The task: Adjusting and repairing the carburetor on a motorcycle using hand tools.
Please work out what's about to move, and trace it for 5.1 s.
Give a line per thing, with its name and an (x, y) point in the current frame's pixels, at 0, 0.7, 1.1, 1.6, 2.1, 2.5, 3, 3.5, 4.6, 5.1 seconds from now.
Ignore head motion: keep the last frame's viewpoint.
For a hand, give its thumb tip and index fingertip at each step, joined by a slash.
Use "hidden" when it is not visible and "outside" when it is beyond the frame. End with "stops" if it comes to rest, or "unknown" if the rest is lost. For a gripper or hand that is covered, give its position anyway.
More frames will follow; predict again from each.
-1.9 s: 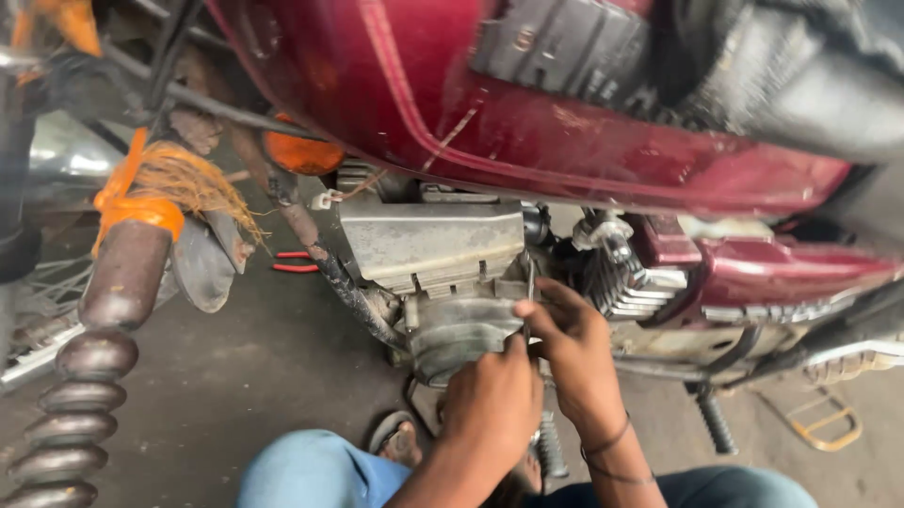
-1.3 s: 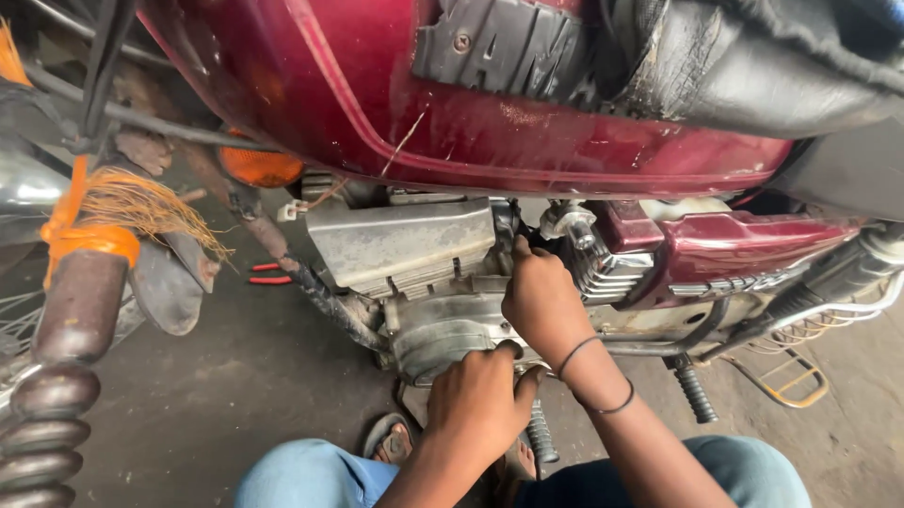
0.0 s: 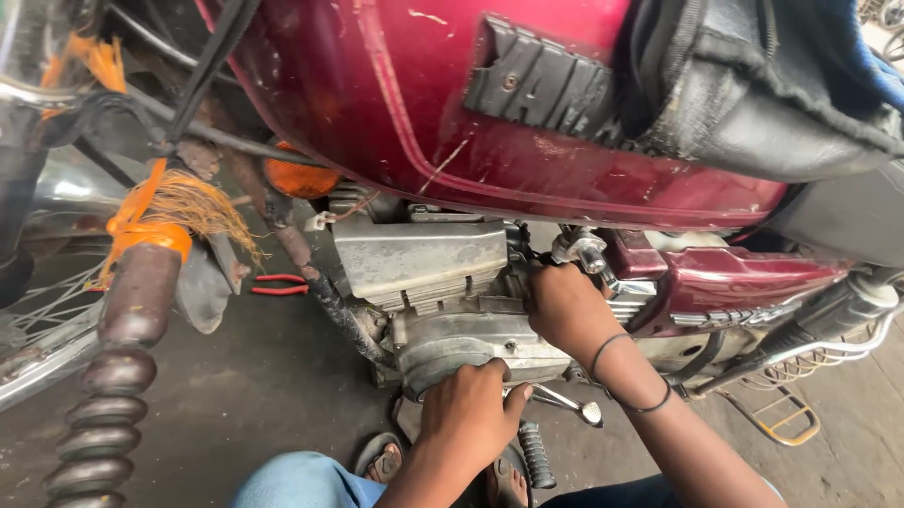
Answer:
silver ring spanner: hidden (556, 359) (528, 326) (562, 344) (563, 325) (551, 323) (524, 344) (550, 339) (569, 422) (585, 432)
left hand: (529, 390)/(503, 385) (525, 401)/(495, 400) (523, 414)/(493, 409) (518, 412)/(489, 408) (518, 413)/(486, 408) (517, 413)/(486, 405) (521, 418)/(490, 410) (544, 283)/(546, 269) (493, 262)/(492, 252) (522, 306)/(532, 275)
right hand: (544, 308)/(542, 298) (532, 290)/(533, 283) (518, 291)/(523, 283) (534, 281)/(532, 262) (541, 276)/(532, 270) (538, 267)/(518, 284) (521, 290)/(523, 268) (547, 348)/(546, 328) (566, 401)/(558, 386) (569, 391)/(559, 380)

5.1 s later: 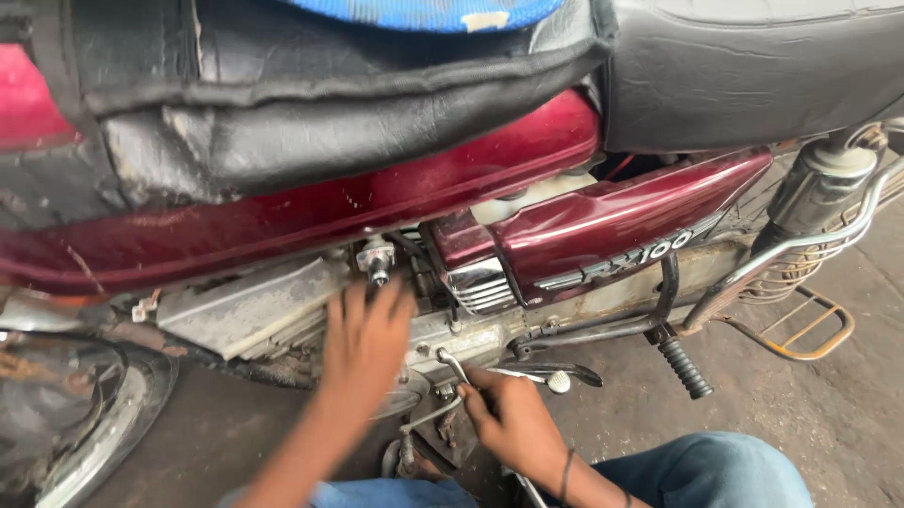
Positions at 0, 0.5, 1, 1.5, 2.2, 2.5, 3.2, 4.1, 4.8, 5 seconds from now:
silver ring spanner: (490, 426) (484, 372) (415, 326) (386, 311) (416, 330) (428, 321) (373, 304) (414, 345) (453, 420) (451, 418)
left hand: (396, 315)/(395, 279) (418, 311)/(436, 318) (394, 278)/(410, 268) (383, 285)/(387, 271) (399, 280)/(410, 266) (396, 280)/(413, 267) (369, 294)/(379, 277) (419, 328)/(442, 337) (465, 418)/(478, 430) (464, 413)/(479, 425)
right hand: (461, 390)/(457, 377) (478, 367)/(438, 341) (379, 342)/(382, 301) (324, 333)/(332, 308) (414, 347)/(393, 318) (405, 338)/(394, 307) (325, 319)/(322, 301) (449, 346)/(444, 343) (378, 238)/(398, 245) (387, 236)/(404, 244)

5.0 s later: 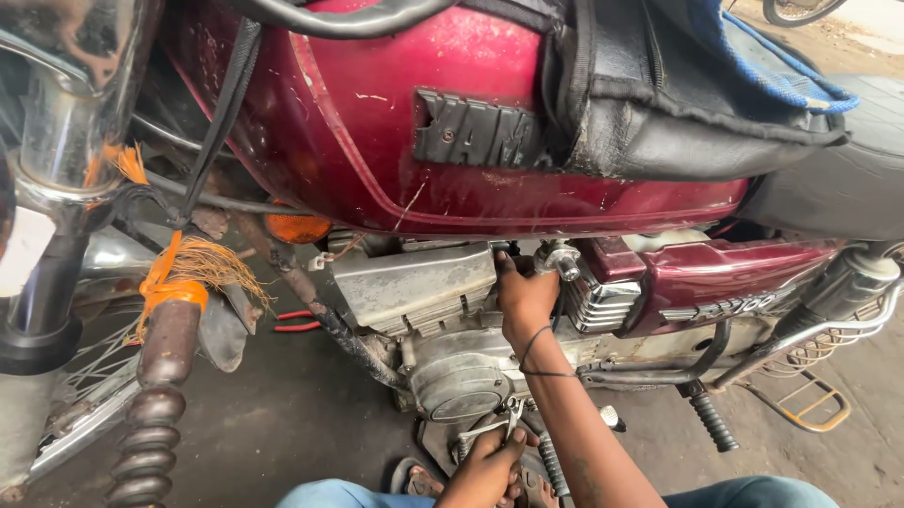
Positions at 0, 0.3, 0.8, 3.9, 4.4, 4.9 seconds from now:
right hand: (499, 256)/(509, 266) (501, 256)/(500, 260) (504, 254)/(510, 266) (523, 249)/(547, 239) (497, 251)/(513, 265) (505, 266)/(507, 260)

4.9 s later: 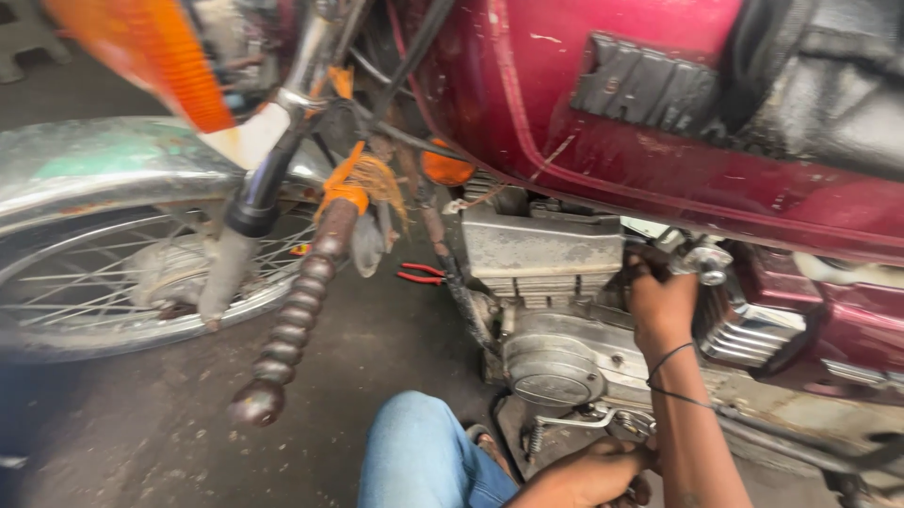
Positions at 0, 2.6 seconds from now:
left hand: (659, 450)/(666, 476) (627, 483)/outside
right hand: (632, 259)/(635, 255) (642, 271)/(641, 279)

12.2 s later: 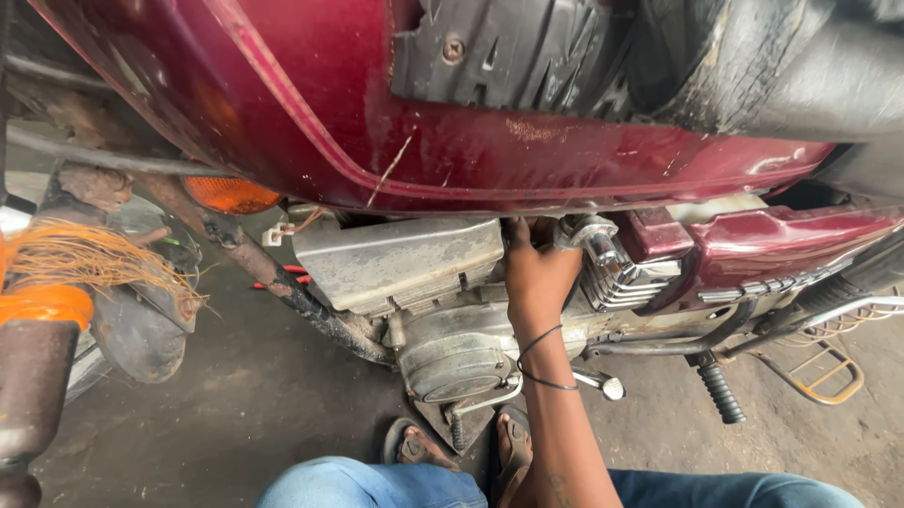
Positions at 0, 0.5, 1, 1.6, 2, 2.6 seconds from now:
small metal bolt: hidden hidden hidden (655, 482) (634, 487) (629, 486)
right hand: (517, 220)/(524, 220) (517, 219)/(519, 235) (536, 260)/(530, 267) (690, 477)/(666, 467) (668, 473)/(647, 466) (653, 469)/(630, 463)

